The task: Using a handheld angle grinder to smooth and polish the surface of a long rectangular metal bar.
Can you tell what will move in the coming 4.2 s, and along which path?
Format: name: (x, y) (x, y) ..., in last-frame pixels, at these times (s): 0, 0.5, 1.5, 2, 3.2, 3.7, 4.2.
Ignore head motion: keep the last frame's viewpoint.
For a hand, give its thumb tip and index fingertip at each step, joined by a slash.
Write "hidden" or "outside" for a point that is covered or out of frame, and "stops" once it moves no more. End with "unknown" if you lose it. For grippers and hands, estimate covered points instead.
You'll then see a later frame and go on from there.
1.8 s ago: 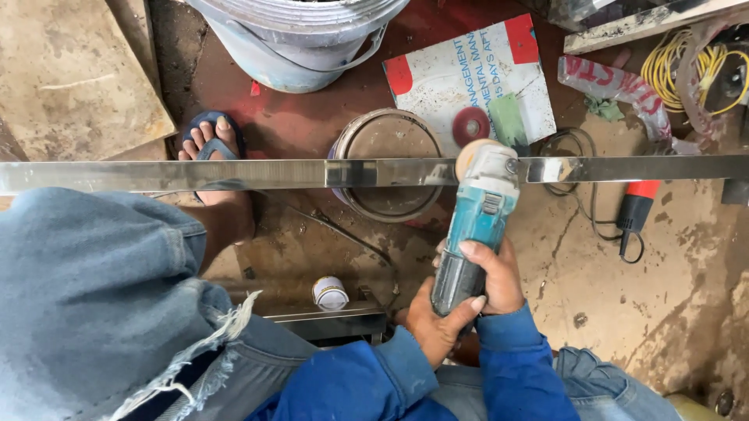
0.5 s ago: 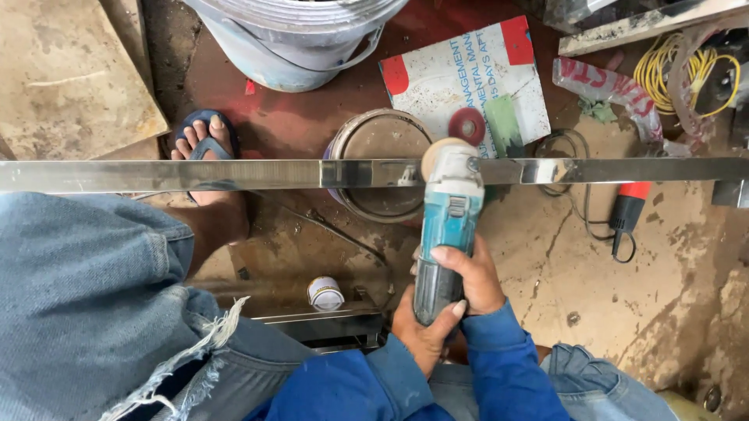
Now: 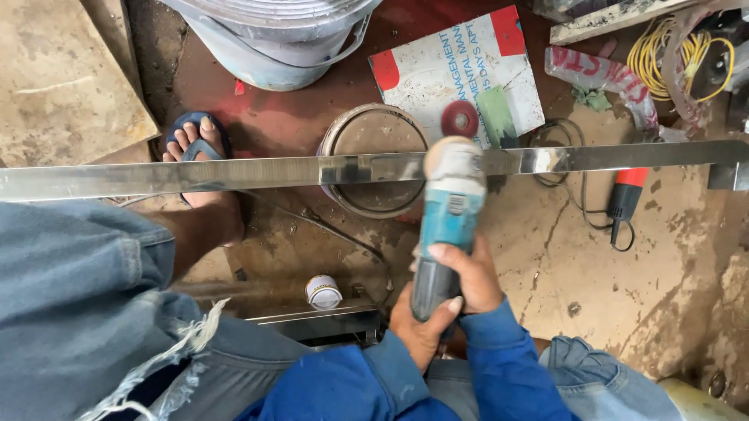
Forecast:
teal angle grinder: (447, 227) (446, 222) (465, 230) (410, 236) (434, 227) (437, 227) (429, 229)
left hand: (455, 301)/(436, 283) (456, 294)/(436, 276) (464, 300)/(446, 286) (440, 306)/(416, 293) (445, 300)/(426, 293) (445, 300)/(430, 292) (441, 302)/(423, 283)
right hand: (431, 248)/(424, 239) (433, 243)/(428, 232) (453, 244)/(446, 232) (404, 262)/(394, 247) (421, 248)/(418, 235) stops

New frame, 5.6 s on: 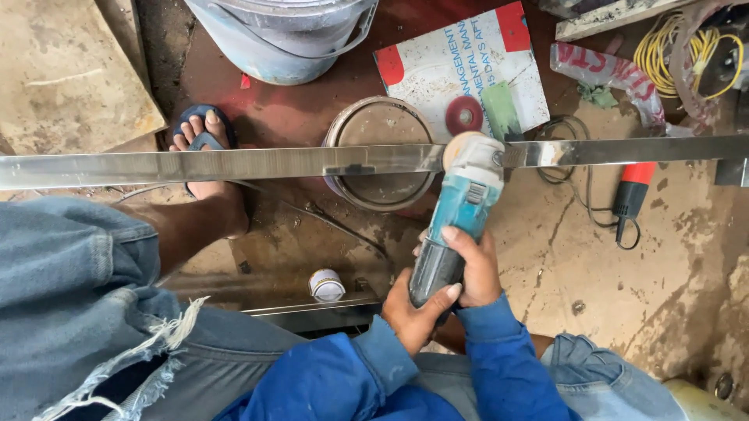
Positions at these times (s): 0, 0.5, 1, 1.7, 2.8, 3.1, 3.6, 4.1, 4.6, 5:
teal angle grinder: (458, 216) (438, 217) (412, 231) (446, 238) (414, 238) (427, 234) (430, 239) (417, 239) (417, 239) (469, 223)
left hand: (455, 287)/(435, 284) (446, 288)/(426, 279) (434, 304)/(417, 291) (443, 317)/(424, 293) (450, 315)/(410, 279) (442, 319)/(409, 285) (447, 323)/(406, 284) (441, 318)/(400, 281) (439, 322)/(412, 291) (470, 307)/(451, 286)
right hand: (445, 230)/(438, 225) (427, 234)/(420, 223) (406, 253)/(401, 233) (451, 254)/(440, 243) (423, 256)/(407, 235) (435, 255)/(419, 239) (445, 260)/(422, 242) (427, 259)/(409, 233) (426, 259)/(409, 243) (470, 239)/(455, 229)

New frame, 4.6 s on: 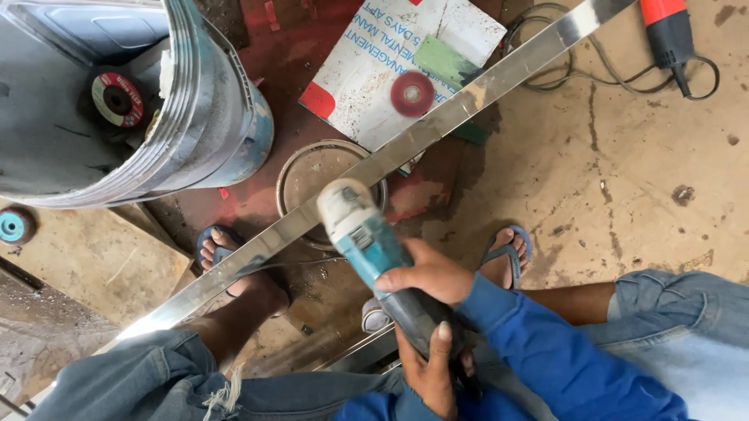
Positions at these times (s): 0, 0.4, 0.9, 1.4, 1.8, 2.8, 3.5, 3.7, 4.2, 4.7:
teal angle grinder: (380, 260) (414, 221) (446, 201) (442, 220) (428, 217) (373, 278) (398, 263) (424, 237) (383, 266) (390, 258)
left hand: (442, 324)/(416, 301) (459, 300)/(442, 282) (480, 284)/(462, 275) (478, 302)/(461, 293) (471, 297)/(450, 280) (454, 333)/(449, 308) (466, 323)/(457, 313) (476, 313)/(466, 301) (454, 323)/(448, 310) (460, 317)/(451, 307)
right hand: (378, 283)/(371, 269) (406, 245)/(400, 236) (436, 221)/(430, 213) (432, 244)/(426, 230) (412, 245)/(413, 233) (352, 305)/(348, 259) (376, 279)/(370, 275) (405, 251)/(389, 235) (356, 274)/(348, 269) (364, 270)/(357, 263)

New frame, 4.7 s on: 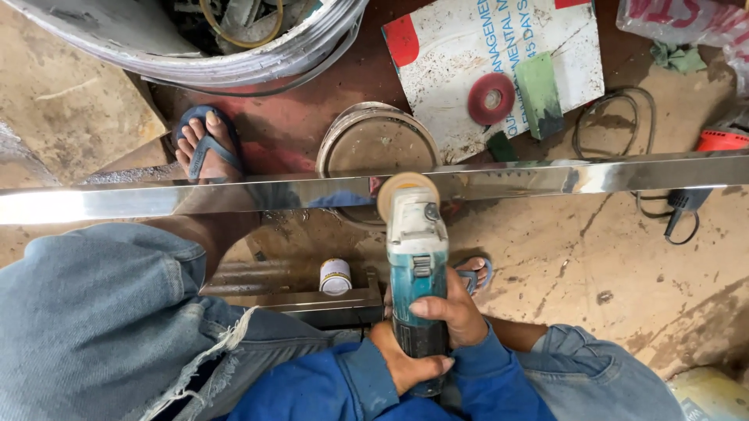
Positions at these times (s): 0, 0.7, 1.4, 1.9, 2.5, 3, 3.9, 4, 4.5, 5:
teal angle grinder: (418, 280) (448, 280) (479, 280) (504, 274) (501, 270) (495, 269) (394, 283) (397, 276) (457, 275) (480, 273)
left hand: (448, 356)/(437, 336) (472, 356)/(462, 324) (495, 359)/(484, 336) (523, 350)/(512, 309) (523, 352)/(502, 302) (516, 353)/(500, 328) (443, 355)/(429, 343) (439, 353)/(427, 344) (474, 360)/(460, 336) (492, 356)/(472, 328)
right hand: (412, 302)/(395, 278) (451, 300)/(428, 270) (483, 299)/(458, 267) (510, 291)/(481, 257) (504, 296)/(476, 263) (502, 290)/(475, 265) (384, 306)/(371, 298) (387, 302)/(374, 290) (455, 305)/(434, 287) (471, 297)/(455, 268)

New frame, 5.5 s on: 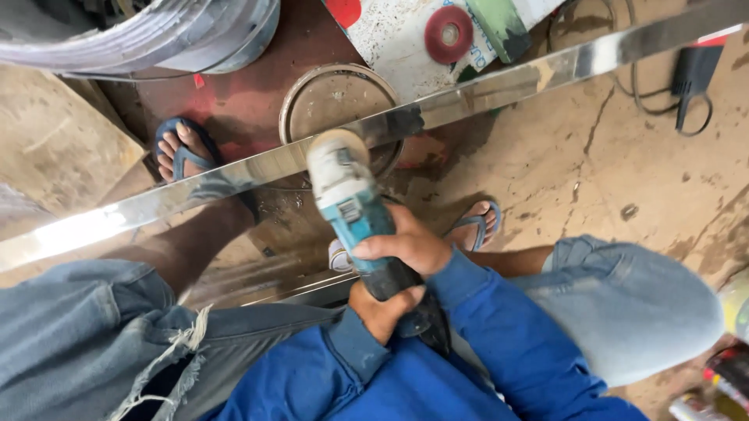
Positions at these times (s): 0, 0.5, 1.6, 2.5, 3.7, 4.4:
teal angle grinder: (364, 223) (415, 205) (388, 225) (441, 213) (425, 207) (374, 218)
left hand: (417, 291)/(404, 280) (452, 280)/(429, 267) (427, 294)/(410, 276) (467, 291)/(447, 265) (463, 277)/(446, 263) (433, 283)/(418, 270)
right hand: (349, 251)/(350, 229) (396, 238)/(397, 219) (372, 265)/(372, 246) (430, 236)/(413, 220) (410, 239)/(407, 222) (356, 257)/(356, 239)

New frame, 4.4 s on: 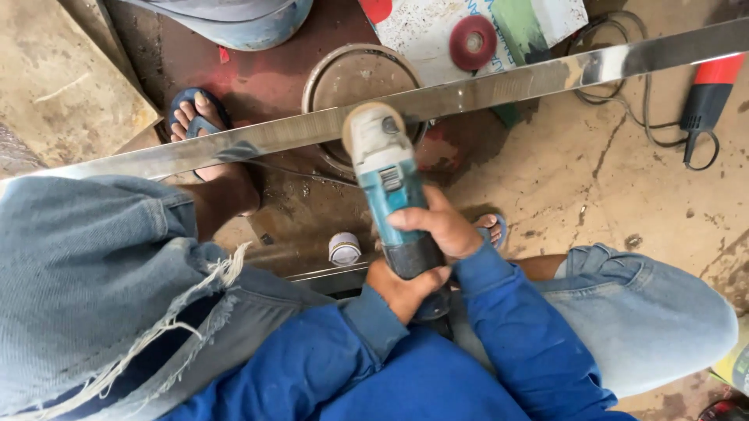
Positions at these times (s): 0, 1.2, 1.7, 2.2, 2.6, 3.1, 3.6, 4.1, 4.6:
teal angle grinder: (396, 198) (492, 185) (499, 181) (460, 193) (509, 185) (428, 199) (464, 188) (532, 181) (531, 120)
left hand: (448, 275)/(431, 263) (517, 251)/(494, 251) (522, 256)/(492, 247) (481, 279)/(460, 261) (522, 264)/(493, 247) (472, 282)/(449, 268) (487, 274)/(466, 257) (534, 241)/(500, 222) (543, 157)/(500, 144)
right hand: (378, 227)/(379, 210) (477, 199)/(475, 189) (490, 198)/(488, 191) (453, 218)/(455, 200) (489, 198)/(483, 193) (412, 232)/(412, 209) (446, 207)/(446, 193) (531, 165)/(526, 161) (536, 97)/(527, 98)

